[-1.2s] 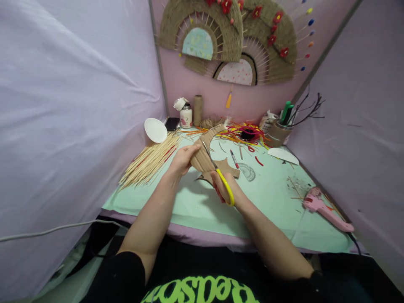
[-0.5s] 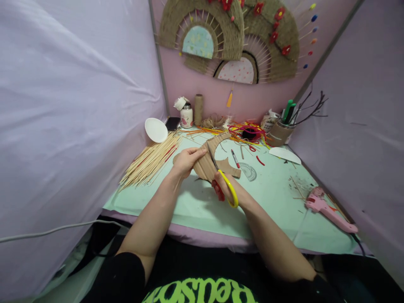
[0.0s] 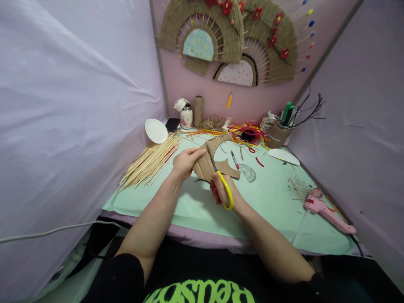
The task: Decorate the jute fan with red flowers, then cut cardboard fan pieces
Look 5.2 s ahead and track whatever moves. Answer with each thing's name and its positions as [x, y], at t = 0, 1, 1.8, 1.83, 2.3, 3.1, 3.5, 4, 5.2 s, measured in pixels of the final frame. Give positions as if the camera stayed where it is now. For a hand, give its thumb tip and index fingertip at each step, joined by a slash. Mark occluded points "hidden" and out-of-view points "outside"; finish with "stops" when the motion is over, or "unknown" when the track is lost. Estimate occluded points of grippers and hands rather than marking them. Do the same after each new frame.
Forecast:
yellow and red scissors: [218, 173] [216, 175] [219, 171] [219, 171] [218, 171] [222, 167] [230, 164] [246, 159] [251, 160]
semicircular cardboard piece: [203, 167] [201, 165] [204, 166] [204, 166] [204, 168] [202, 165] [200, 161] [210, 159] [216, 158]
curved cardboard offcut: [214, 145] [212, 146] [213, 150] [213, 150] [215, 153] hidden hidden [209, 166] [209, 166]
left hand: [208, 150]/[205, 156] [204, 146]/[201, 153] [206, 148]/[203, 154] [206, 148]/[203, 154] [208, 150]/[205, 156] [202, 147]/[200, 154] [193, 143]/[192, 149] [200, 145]/[197, 152] [212, 157]/[210, 156]
right hand: [210, 171]/[213, 188] [207, 173]/[211, 189] [214, 167]/[219, 191] [214, 167]/[219, 190] [214, 168]/[220, 193] [223, 158]/[215, 174] [229, 166]/[217, 172] [232, 158]/[233, 163] [232, 156]/[239, 159]

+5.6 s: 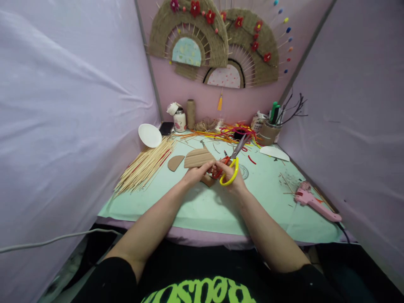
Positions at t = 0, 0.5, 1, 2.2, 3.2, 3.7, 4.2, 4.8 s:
yellow and red scissors: [232, 161] [210, 170] stops
semicircular cardboard piece: [199, 158] [183, 153] [183, 153] [185, 154] [183, 154] [185, 154] stops
left hand: [213, 161]/[213, 167] [196, 151]/[197, 154] [197, 152]/[198, 154] [200, 152]/[199, 154] [197, 151]/[193, 149] [200, 153]/[198, 151] stops
right hand: [216, 159]/[223, 162] [201, 175]/[205, 184] [200, 174]/[205, 182] [203, 171]/[204, 183] [200, 174]/[205, 184] [203, 176]/[204, 184] stops

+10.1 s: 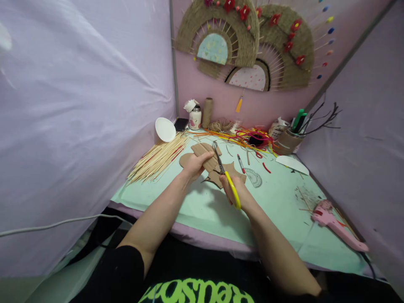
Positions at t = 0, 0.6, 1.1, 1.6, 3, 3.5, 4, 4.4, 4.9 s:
semicircular cardboard piece: [208, 157] [210, 160] [210, 160] [208, 161] [207, 165] [208, 167] stops
left hand: [215, 152]/[212, 149] [218, 156]/[215, 153] [217, 156]/[215, 153] [215, 154]/[213, 151] [217, 158]/[214, 156] [217, 160]/[214, 160] stops

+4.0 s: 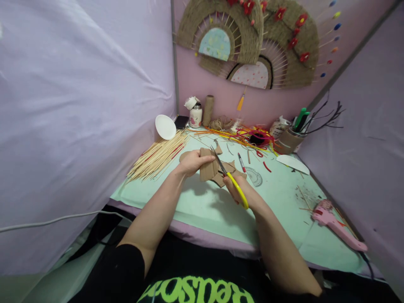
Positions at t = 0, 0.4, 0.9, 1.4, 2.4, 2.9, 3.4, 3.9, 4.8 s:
semicircular cardboard piece: [208, 165] [207, 166] [208, 167] [209, 169] [209, 171] [208, 171] [207, 174] [208, 175] [204, 173]
right hand: [221, 177]/[228, 189] [221, 178]/[229, 187] [220, 181]/[223, 185] [221, 182]/[227, 186] [222, 182]/[228, 183] [223, 181]/[232, 185] [224, 182]/[228, 189] [224, 188]/[230, 190] [222, 183]/[229, 189]

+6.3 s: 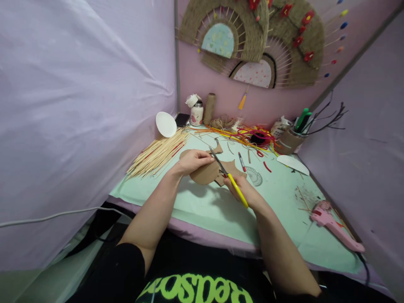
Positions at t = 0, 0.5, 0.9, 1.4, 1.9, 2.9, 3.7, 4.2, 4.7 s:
yellow and red scissors: [229, 176] [240, 165] [243, 164] [247, 163] [240, 164] [226, 171] [233, 167] [234, 167] [248, 165]
semicircular cardboard piece: [205, 172] [212, 160] [219, 162] [219, 162] [212, 160] [208, 158] [208, 158] [210, 157] [218, 156]
left hand: [216, 159]/[214, 164] [209, 145]/[208, 148] [210, 151]/[211, 150] [220, 158]/[220, 155] [221, 159]/[219, 156] [216, 155]/[214, 151] [214, 153]/[211, 151] [205, 148]/[210, 147] [209, 147]/[221, 145]
right hand: [221, 178]/[228, 186] [222, 168]/[230, 172] [223, 169]/[233, 170] [227, 166]/[235, 169] [226, 166]/[232, 171] [218, 178]/[225, 172] [224, 168]/[226, 176] [225, 166]/[230, 178] [230, 165]/[235, 169]

